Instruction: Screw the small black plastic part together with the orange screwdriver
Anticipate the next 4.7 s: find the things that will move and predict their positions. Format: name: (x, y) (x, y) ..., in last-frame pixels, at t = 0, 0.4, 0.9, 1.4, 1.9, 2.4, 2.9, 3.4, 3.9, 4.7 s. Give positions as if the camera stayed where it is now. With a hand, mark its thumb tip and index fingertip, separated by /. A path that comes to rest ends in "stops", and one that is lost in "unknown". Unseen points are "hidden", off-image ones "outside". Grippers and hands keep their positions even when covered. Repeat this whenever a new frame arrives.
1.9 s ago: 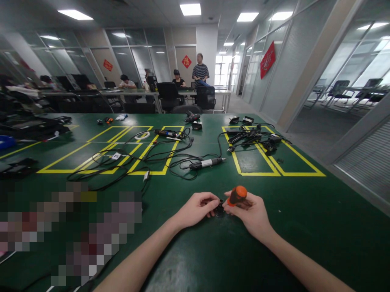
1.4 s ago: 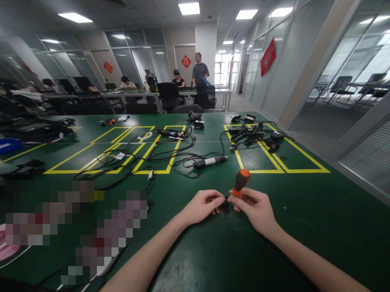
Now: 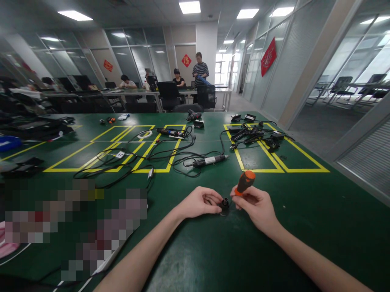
orange and gray screwdriver: (244, 184) (246, 181) (246, 181) (244, 183) (243, 185) (240, 188) (239, 187) (237, 190) (234, 194) (240, 182)
left hand: (222, 213)/(224, 203) (214, 210)/(227, 200) (225, 213)/(226, 203) stops
right hand: (231, 198)/(233, 198) (234, 195)/(231, 193) (233, 196)/(232, 194) (233, 197)/(231, 197) (232, 198)/(232, 200) (232, 199)/(231, 204) (232, 198)/(229, 202) (232, 201)/(229, 203) (233, 202)/(231, 207) (234, 197)/(230, 196)

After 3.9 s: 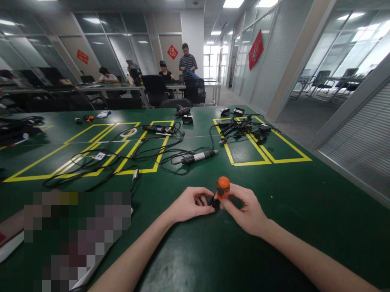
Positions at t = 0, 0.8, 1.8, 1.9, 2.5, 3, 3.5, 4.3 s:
orange and gray screwdriver: (222, 190) (229, 177) (230, 174) (232, 171) (231, 174) (230, 179) stops
right hand: (221, 199)/(220, 204) (222, 193)/(218, 193) (224, 190)/(217, 190) (224, 188)/(218, 187) (224, 190)/(221, 189) (221, 195)/(222, 192) stops

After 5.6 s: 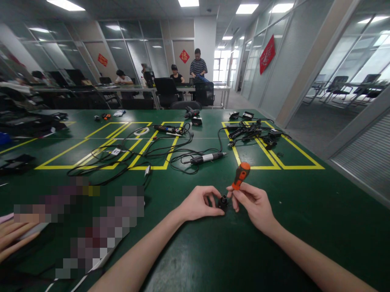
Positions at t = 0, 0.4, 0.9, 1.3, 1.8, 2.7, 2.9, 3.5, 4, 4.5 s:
orange and gray screwdriver: (240, 177) (240, 179) (243, 178) (244, 180) (242, 182) (241, 180) (241, 185) (244, 183) (241, 178) (240, 181)

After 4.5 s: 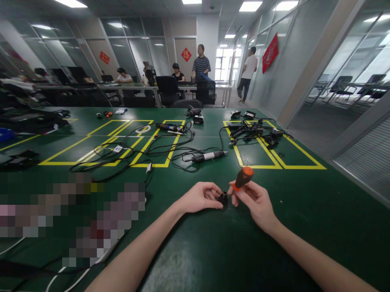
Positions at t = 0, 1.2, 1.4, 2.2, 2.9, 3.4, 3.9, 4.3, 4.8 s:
orange and gray screwdriver: (242, 179) (243, 175) (240, 171) (235, 182) (241, 172) (241, 172) (240, 178) (242, 178) (243, 182)

